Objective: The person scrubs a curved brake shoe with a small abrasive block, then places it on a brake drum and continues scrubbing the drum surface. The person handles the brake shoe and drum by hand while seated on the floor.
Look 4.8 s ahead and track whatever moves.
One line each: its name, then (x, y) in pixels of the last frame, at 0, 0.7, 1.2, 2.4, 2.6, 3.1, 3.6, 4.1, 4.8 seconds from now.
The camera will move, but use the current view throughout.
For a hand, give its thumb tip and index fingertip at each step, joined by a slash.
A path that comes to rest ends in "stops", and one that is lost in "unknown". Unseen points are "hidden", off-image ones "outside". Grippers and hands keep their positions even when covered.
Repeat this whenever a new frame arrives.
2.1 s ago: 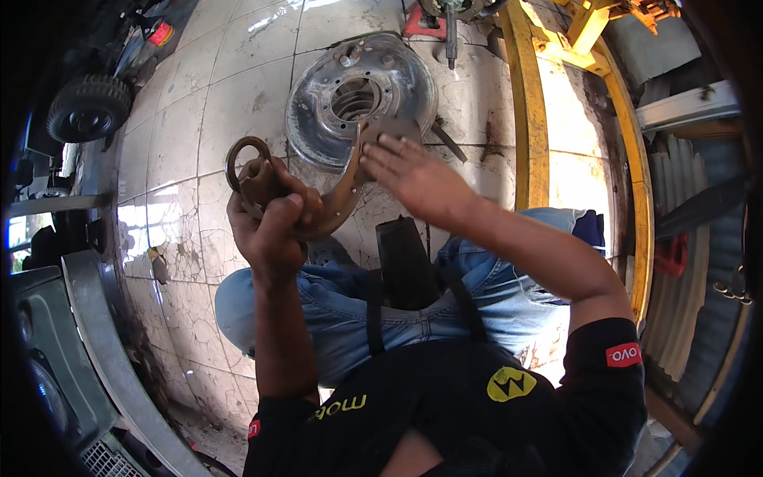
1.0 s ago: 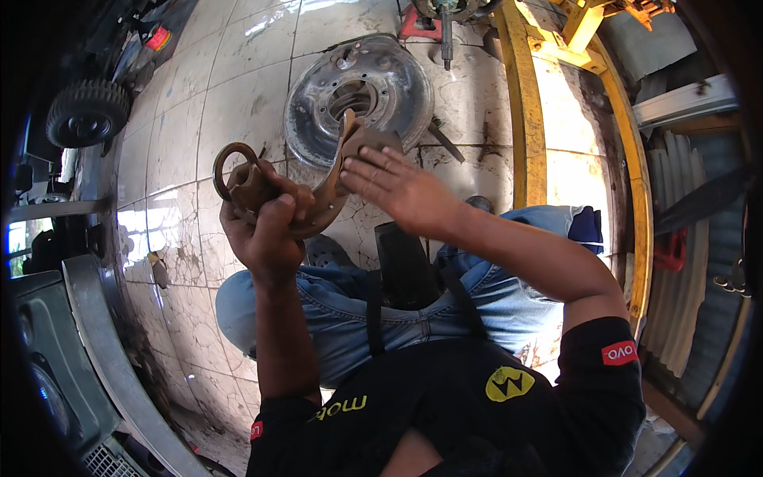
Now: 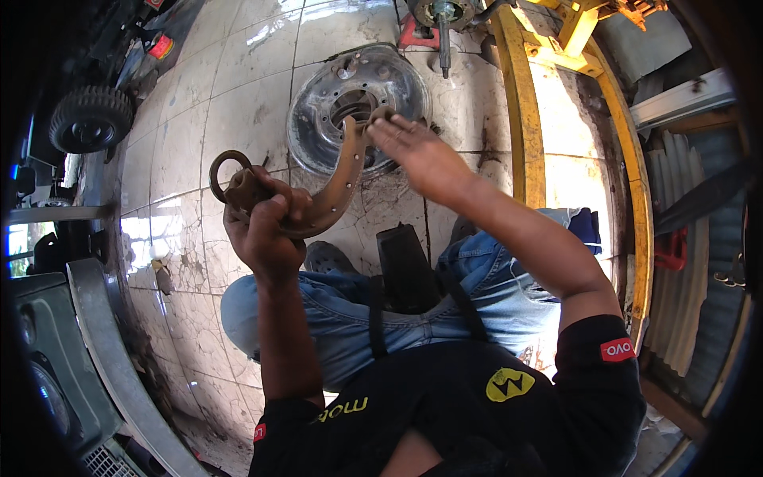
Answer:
curved brake shoe with ring end: (327, 209) (318, 210) (315, 208) (312, 203) (316, 202) (318, 201) (319, 197) (320, 197) (323, 206)
piece of sandpaper: (384, 123) (380, 130) (371, 147) (355, 177) (356, 176) (360, 175) (354, 182) (348, 188) (361, 169)
left hand: (276, 203)/(266, 172) (235, 206)/(233, 181) (237, 198)/(235, 179) (254, 197)/(245, 176) (257, 200)/(246, 177) (266, 203)/(256, 177) (279, 208)/(263, 184) (280, 213)/(264, 188) (268, 211)/(256, 183)
right hand: (414, 158)/(371, 128) (419, 145)/(364, 117) (398, 167)/(353, 145) (376, 203)/(340, 174) (378, 200)/(342, 170) (386, 206)/(340, 173) (385, 215)/(337, 183) (382, 217)/(334, 187) (393, 196)/(348, 160)

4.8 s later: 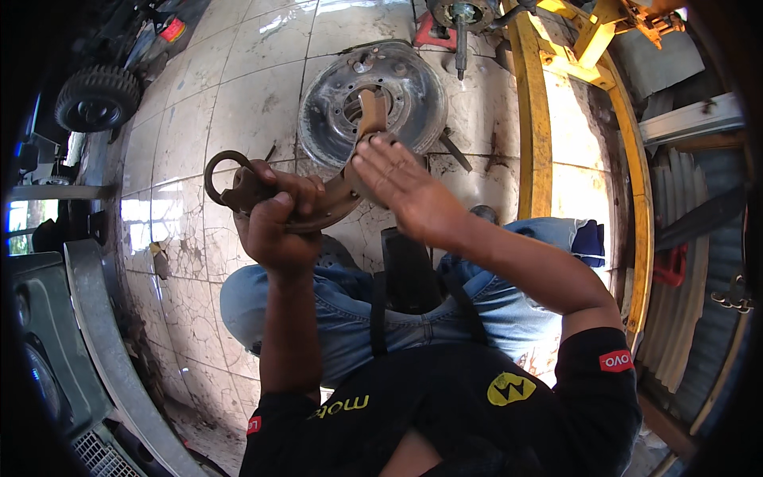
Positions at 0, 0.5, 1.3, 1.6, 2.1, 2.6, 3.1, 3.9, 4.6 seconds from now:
piece of sandpaper: (372, 165) (378, 146) (378, 143) (381, 139) (380, 158) (390, 144) (387, 141) (378, 161) (388, 144)
right hand: (402, 193)/(360, 155) (396, 179)/(364, 147) (406, 164)/(368, 139) (409, 158)/(371, 130) (409, 168)/(370, 145) (411, 164)/(375, 139) (411, 162)/(377, 136) (407, 181)/(366, 155) (402, 171)/(376, 143)

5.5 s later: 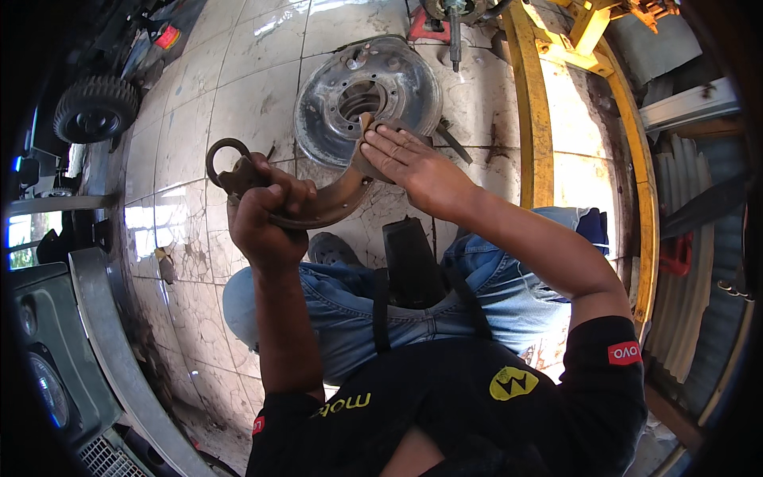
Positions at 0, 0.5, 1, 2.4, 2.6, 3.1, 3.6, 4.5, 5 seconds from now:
curved brake shoe with ring end: (331, 204) (328, 204) (333, 204) (339, 201) (338, 198) (330, 199) (334, 199) (336, 178) (296, 133)
piece of sandpaper: (377, 153) (366, 176) (376, 163) (390, 120) (418, 105) (417, 109) (389, 122) (425, 105) (442, 99)
left hand: (269, 194)/(268, 164) (267, 193)/(266, 163) (270, 191)/(269, 161) (267, 193)/(268, 164) (269, 193)/(268, 162) (266, 204)/(261, 169) (270, 200)/(266, 166) (271, 194)/(261, 165) (232, 148)/(236, 152)
right hand: (395, 174)/(365, 146) (395, 201)/(354, 176) (395, 187)/(364, 160) (416, 140)/(379, 113) (422, 118)/(411, 92) (431, 120)/(415, 88) (415, 149)/(378, 118) (447, 124)/(421, 92) (457, 109)/(436, 84)

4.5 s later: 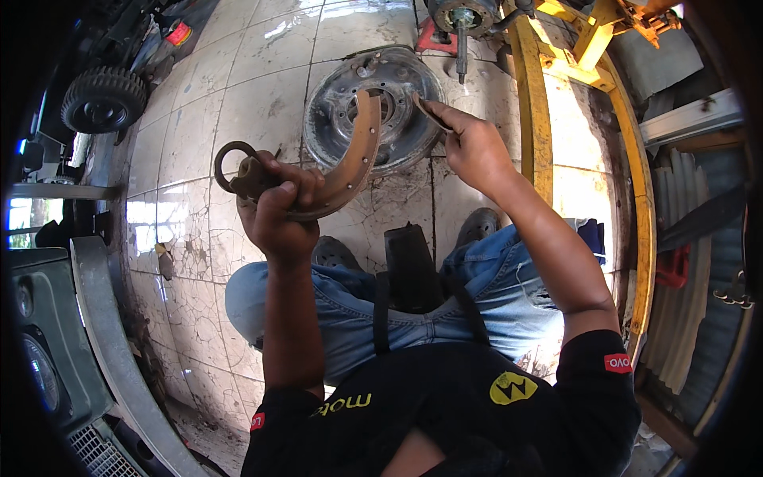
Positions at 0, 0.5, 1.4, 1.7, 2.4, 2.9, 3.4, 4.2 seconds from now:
curved brake shoe with ring end: (346, 179) (306, 135) (322, 88) (328, 99) (323, 101) (391, 138) (388, 90) (375, 136)
piece of sandpaper: (432, 114) (447, 109) (455, 99) (461, 93) (457, 95) (461, 106) (499, 59) (445, 80)
left hand: (282, 191)/(274, 162) (243, 146)/(247, 150) (373, 120)/(371, 93) (377, 152)/(383, 132) (372, 150)/(378, 126) (412, 235)/(434, 227) (392, 161)/(384, 117) (381, 184)/(375, 157)
right hand: (451, 133)/(428, 101) (462, 119)/(442, 95) (471, 116)/(451, 90) (480, 114)/(460, 87) (476, 112)/(456, 88) (456, 92)/(446, 84) (489, 64)/(479, 49) (433, 103)/(435, 54)

